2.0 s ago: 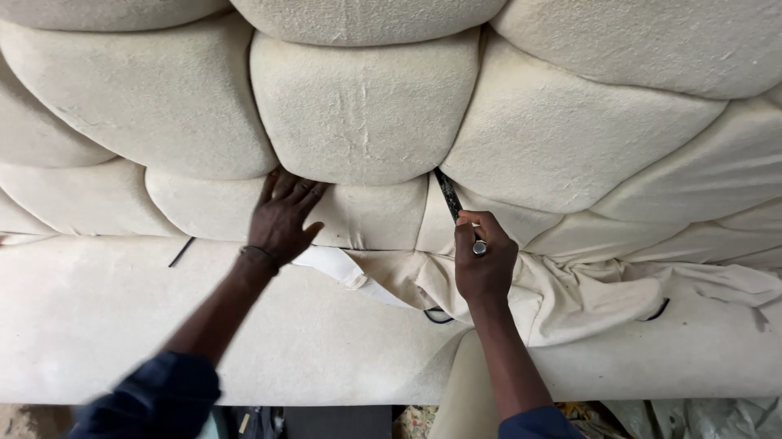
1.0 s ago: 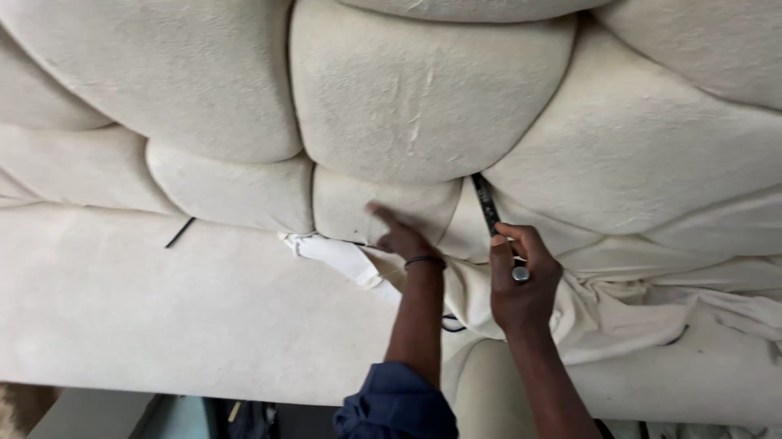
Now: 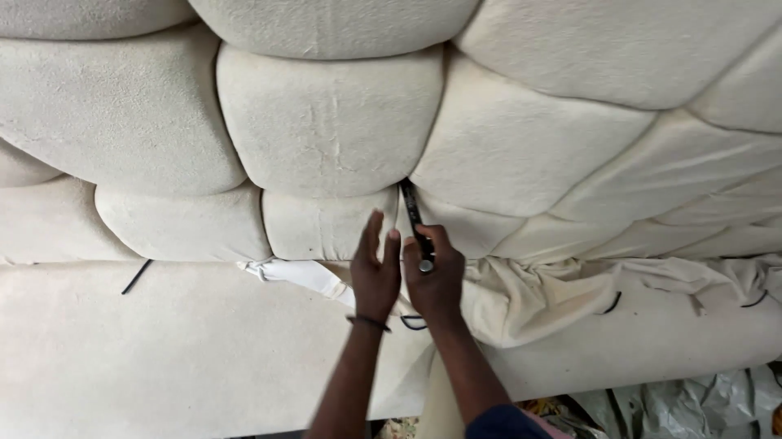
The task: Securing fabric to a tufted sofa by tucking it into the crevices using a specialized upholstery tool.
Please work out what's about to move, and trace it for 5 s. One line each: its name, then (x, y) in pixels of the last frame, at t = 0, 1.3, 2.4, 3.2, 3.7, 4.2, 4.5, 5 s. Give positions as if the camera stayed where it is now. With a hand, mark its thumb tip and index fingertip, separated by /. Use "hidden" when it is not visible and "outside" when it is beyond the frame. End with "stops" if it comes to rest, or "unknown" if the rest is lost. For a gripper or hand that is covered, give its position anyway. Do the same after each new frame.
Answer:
black metal tucking tool with silver end: (417, 226) (736, 285) (721, 217) hidden hidden hidden (743, 184) (729, 183)
left hand: (398, 224)/(382, 208) (435, 219)/(402, 179) (440, 241)/(407, 191) (448, 253)/(433, 190) (448, 249)/(434, 188) (461, 244)/(439, 188) (467, 234)/(433, 186) (444, 228)/(412, 183)
right hand: (417, 230)/(419, 223) outside/(741, 282) (768, 216)/(730, 201) unknown

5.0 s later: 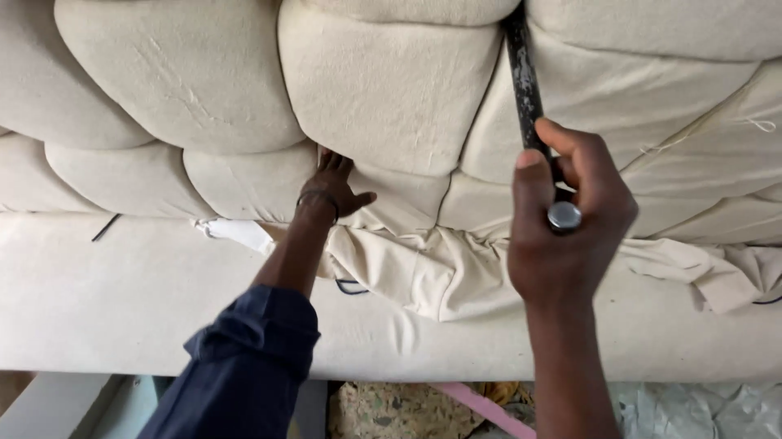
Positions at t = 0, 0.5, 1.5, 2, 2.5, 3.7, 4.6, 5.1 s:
black metal tucking tool with silver end: (533, 119) (517, 117) (532, 72) (530, 100) (567, 155) (528, 131) (538, 134) (546, 132)
left hand: (375, 196)/(348, 149) (378, 190)/(354, 142) (591, 170)/(529, 76) (579, 214)/(521, 101) (512, 107)/(507, 35) (496, 117)/(495, 85) (512, 105)/(519, 37) (526, 95)/(525, 22)
right hand: (535, 155)/(536, 129) (501, 164)/(519, 130) (528, 116)/(537, 84) (515, 146)/(544, 104) (559, 216)/(574, 161) (481, 202)/(531, 123) (495, 199)/(544, 137) (514, 190)/(557, 133)

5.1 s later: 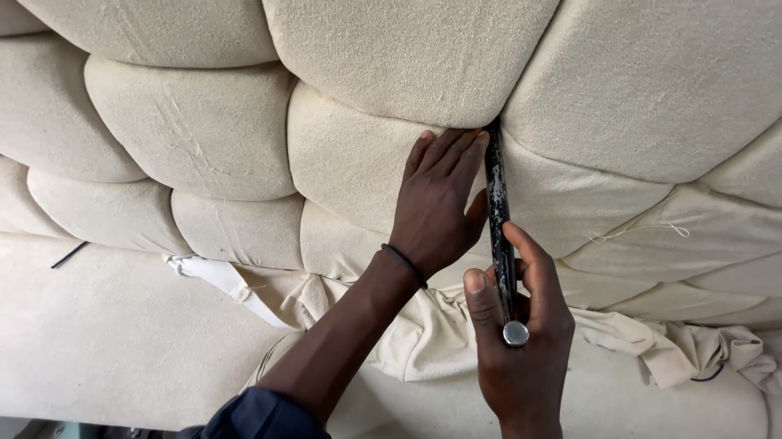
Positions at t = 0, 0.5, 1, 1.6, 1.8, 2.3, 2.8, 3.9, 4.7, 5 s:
black metal tucking tool with silver end: (500, 229) (492, 209) (491, 213) (520, 257) (539, 287) (526, 278) outside (543, 416) (545, 355) (566, 256)
left hand: (487, 189)/(488, 135) (484, 258)/(482, 200) (484, 236)/(483, 183) (471, 184)/(496, 132) (492, 175)/(503, 118) (475, 170)/(502, 129) (487, 200)/(499, 141) (489, 195)/(504, 126) (489, 244)/(492, 213) (497, 187)/(501, 160)
right hand: (472, 275)/(509, 229) (464, 258)/(490, 216) (461, 261)/(490, 215) (507, 311)/(520, 260) (542, 332)/(546, 282) (523, 311)/(517, 283) outside/(480, 434) outside/(539, 407) outside/(550, 383) (562, 313)/(562, 261)

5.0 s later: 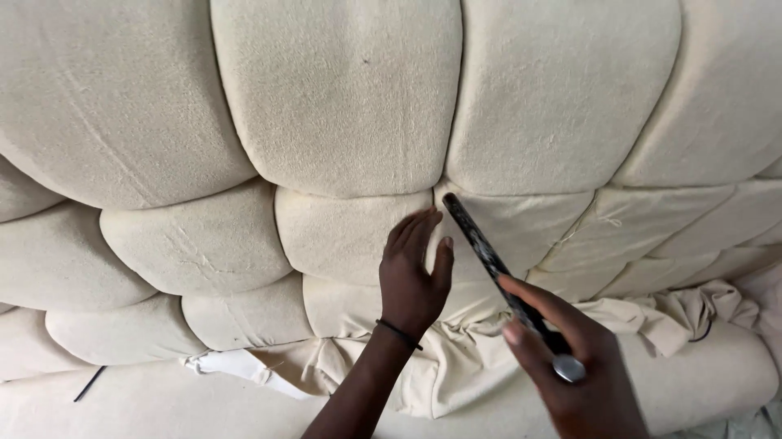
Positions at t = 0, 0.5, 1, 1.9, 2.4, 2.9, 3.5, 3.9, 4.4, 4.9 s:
black metal tucking tool with silver end: (503, 280) (451, 240) (431, 210) (436, 189) (433, 195) (434, 208) (425, 212) stops
left hand: (444, 238)/(442, 215) (512, 307)/(432, 255) (474, 250)/(439, 218) (477, 230)/(441, 206) (476, 229)/(442, 214) (362, 220)/(365, 178) (388, 214)/(391, 178) (392, 208)/(422, 182) (323, 213)/(330, 186) (371, 249)/(371, 210)
right hand: (510, 325)/(504, 283) (444, 275)/(452, 240) (425, 230)/(428, 208) (429, 209)/(424, 195) (429, 220)/(429, 201) (418, 230)/(427, 204) (412, 238)/(422, 209) stops

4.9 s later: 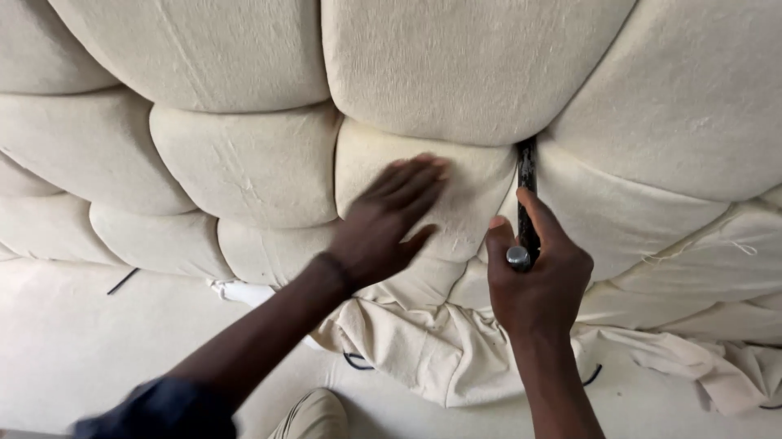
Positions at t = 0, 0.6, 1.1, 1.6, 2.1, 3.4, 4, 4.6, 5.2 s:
black metal tucking tool with silver end: (527, 198) (540, 199) (539, 200) (543, 193) (534, 196) (520, 195) (520, 190) (515, 194) (521, 195)
left hand: (439, 225)/(450, 179) (466, 246)/(471, 207) (569, 327)/(556, 248) (602, 265)/(585, 236) (485, 187)/(504, 171) (545, 146)/(563, 168) (574, 139)/(547, 160) (563, 131)/(544, 154) (545, 158)/(539, 188)
right hand: (500, 223)/(522, 191) (525, 221)/(539, 190) (528, 226)/(537, 198) (539, 228)/(544, 193) (509, 225)/(525, 193) (512, 218)/(526, 189) (515, 213)/(536, 182) (514, 214)/(537, 182) (500, 225)/(521, 190)

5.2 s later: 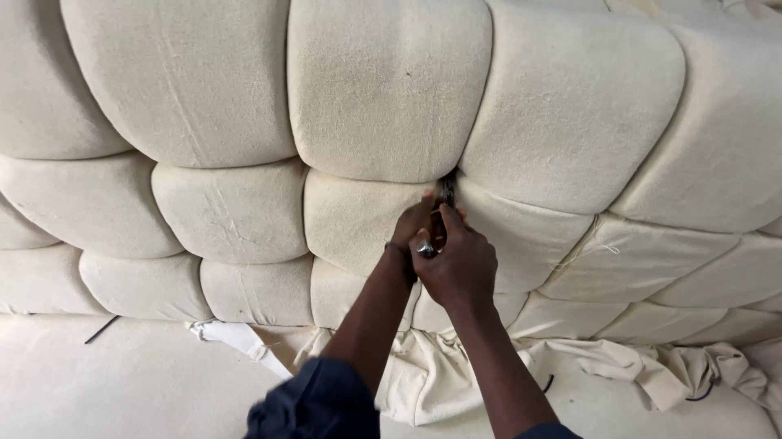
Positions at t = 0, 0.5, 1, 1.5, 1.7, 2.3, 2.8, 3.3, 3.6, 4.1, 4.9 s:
black metal tucking tool with silver end: (440, 213) (441, 208) (443, 208) (444, 206) (448, 197) (447, 196) (445, 198) (445, 202) (447, 200) (438, 264) (443, 213)
left hand: (451, 185)/(459, 211) (437, 232)/(441, 193) (384, 225)/(388, 185) (411, 207)/(402, 208) (442, 215)/(454, 221) (459, 231)/(458, 227) (464, 238)/(462, 226) (460, 241)/(455, 224) (459, 232)/(434, 205) (525, 130)/(492, 55) (407, 196)/(419, 198)
right hand: (423, 233)/(438, 209) (425, 228)/(441, 206) (429, 227)/(444, 206) (429, 226)/(444, 206) (430, 226)/(446, 209) (433, 231)/(444, 202) (431, 233)/(445, 208) (429, 234)/(444, 210) (429, 237)/(445, 214) (431, 253)/(442, 244) (427, 238)/(440, 213)

